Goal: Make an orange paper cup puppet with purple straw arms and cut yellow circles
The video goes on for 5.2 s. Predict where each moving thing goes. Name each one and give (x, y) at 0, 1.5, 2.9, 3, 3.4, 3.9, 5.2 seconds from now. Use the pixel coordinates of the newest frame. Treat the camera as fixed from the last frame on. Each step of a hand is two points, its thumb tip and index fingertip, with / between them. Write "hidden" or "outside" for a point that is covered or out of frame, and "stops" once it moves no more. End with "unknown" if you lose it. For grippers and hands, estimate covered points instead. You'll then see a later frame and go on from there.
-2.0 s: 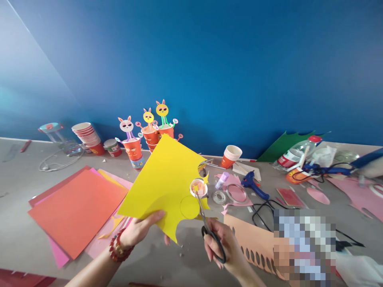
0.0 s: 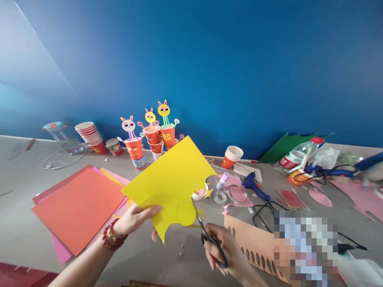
yellow paper sheet: (171, 181) (174, 183) (182, 186) (183, 187) (188, 184) (192, 184) (199, 190)
black-handled scissors: (205, 231) (206, 238) (205, 240) (205, 240) (205, 236) stops
yellow paper circle: (186, 214) (183, 219) (182, 224) (182, 224) (182, 219) (181, 217) (179, 221)
left hand: (160, 207)/(165, 225) (158, 206)/(161, 222) (162, 205)/(165, 216) (162, 204)/(165, 214) (164, 194)/(172, 191) (168, 196)/(171, 200) (169, 197)/(173, 198)
right hand: (197, 241)/(210, 246) (199, 249)/(216, 250) (199, 251)/(215, 253) (198, 251)/(216, 252) (197, 245)/(215, 250) (194, 246)/(210, 248) (194, 248)/(213, 249)

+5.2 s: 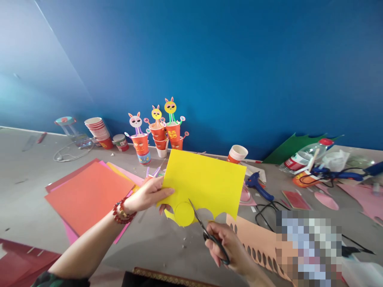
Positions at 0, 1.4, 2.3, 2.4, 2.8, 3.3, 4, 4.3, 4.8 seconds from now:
yellow paper sheet: (203, 185) (216, 181) (200, 174) (210, 178) (213, 179) (216, 182) (214, 184) stops
black-handled scissors: (206, 230) (208, 226) (207, 220) stops
yellow paper circle: (184, 214) (191, 202) (188, 197) (190, 201) (190, 204) stops
left hand: (175, 190)/(178, 191) (181, 200)/(181, 185) (190, 196)/(184, 201) (191, 199)/(185, 204) (193, 205)/(190, 207) stops
right hand: (197, 240)/(216, 243) (200, 231)/(216, 239) (204, 226)/(210, 232) (205, 226)/(209, 231) (207, 229)/(207, 231) (207, 228)/(207, 232) (208, 229)/(208, 234) stops

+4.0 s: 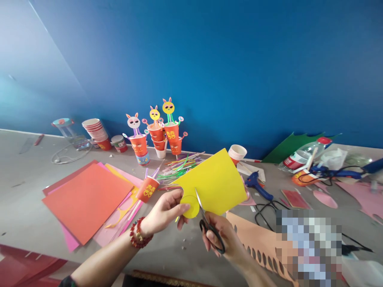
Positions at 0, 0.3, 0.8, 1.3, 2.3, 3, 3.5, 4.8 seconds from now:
yellow paper sheet: (213, 184) (212, 184) (214, 186) (216, 188) (220, 195) (217, 195) (216, 198) (216, 201)

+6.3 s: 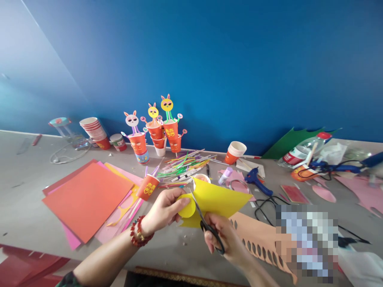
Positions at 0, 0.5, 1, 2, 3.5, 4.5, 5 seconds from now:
yellow paper sheet: (217, 201) (217, 204) (215, 205) (213, 210) (207, 218) (195, 234) (194, 233)
left hand: (191, 197)/(187, 207) (191, 196)/(186, 206) (192, 199)/(186, 208) (193, 199)/(187, 209) (193, 201)/(186, 211) (194, 206)/(188, 213) (193, 208)/(187, 214)
right hand: (205, 229)/(210, 236) (204, 233)/(210, 236) (205, 232)/(211, 235) (205, 235)/(211, 237) (204, 235)/(213, 236) (206, 240)/(211, 238) (203, 241)/(211, 239)

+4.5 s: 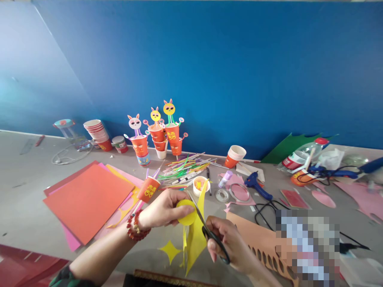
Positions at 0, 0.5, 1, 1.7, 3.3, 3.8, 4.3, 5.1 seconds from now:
yellow paper sheet: (196, 235) (195, 234) (194, 232) (194, 232) (245, 191) (238, 164) (232, 142) (212, 161)
black-handled scissors: (206, 229) (206, 229) (206, 230) (207, 231) (293, 200) (272, 166) (258, 143) (218, 222)
yellow paper circle: (186, 213) (185, 213) (186, 214) (186, 215) (169, 207) (174, 212) (176, 214) (170, 203)
left hand: (195, 207)/(189, 215) (194, 210)/(188, 216) (194, 212)/(186, 217) (194, 215)/(189, 217) (170, 203)/(168, 198) (175, 209)/(174, 205) (178, 211)/(174, 207) (168, 198)/(166, 199)
right hand: (206, 241)/(211, 240) (203, 242)/(211, 241) (205, 243)/(212, 242) (204, 244)/(214, 243) (270, 202)/(284, 202) unknown

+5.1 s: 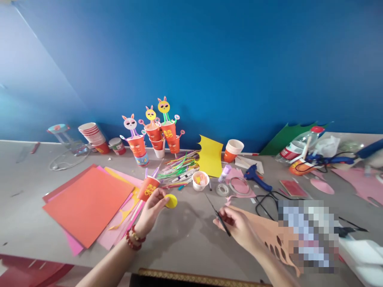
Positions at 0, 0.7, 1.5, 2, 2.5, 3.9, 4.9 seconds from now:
black-handled scissors: (219, 216) (224, 220) (203, 212) stops
yellow paper circle: (171, 201) (165, 207) (186, 220) (186, 215) stops
left hand: (168, 196)/(166, 198) (166, 205)/(164, 208) (181, 218)/(185, 209) (188, 219)/(188, 209) (186, 221)/(187, 208) (185, 222)/(188, 203) (182, 209)/(183, 202)
right hand: (214, 219)/(224, 222) (217, 222)/(226, 226) (206, 218)/(212, 215) (206, 217)/(210, 213) (208, 217)/(211, 212) (208, 216)/(206, 209) (225, 188)/(223, 192)

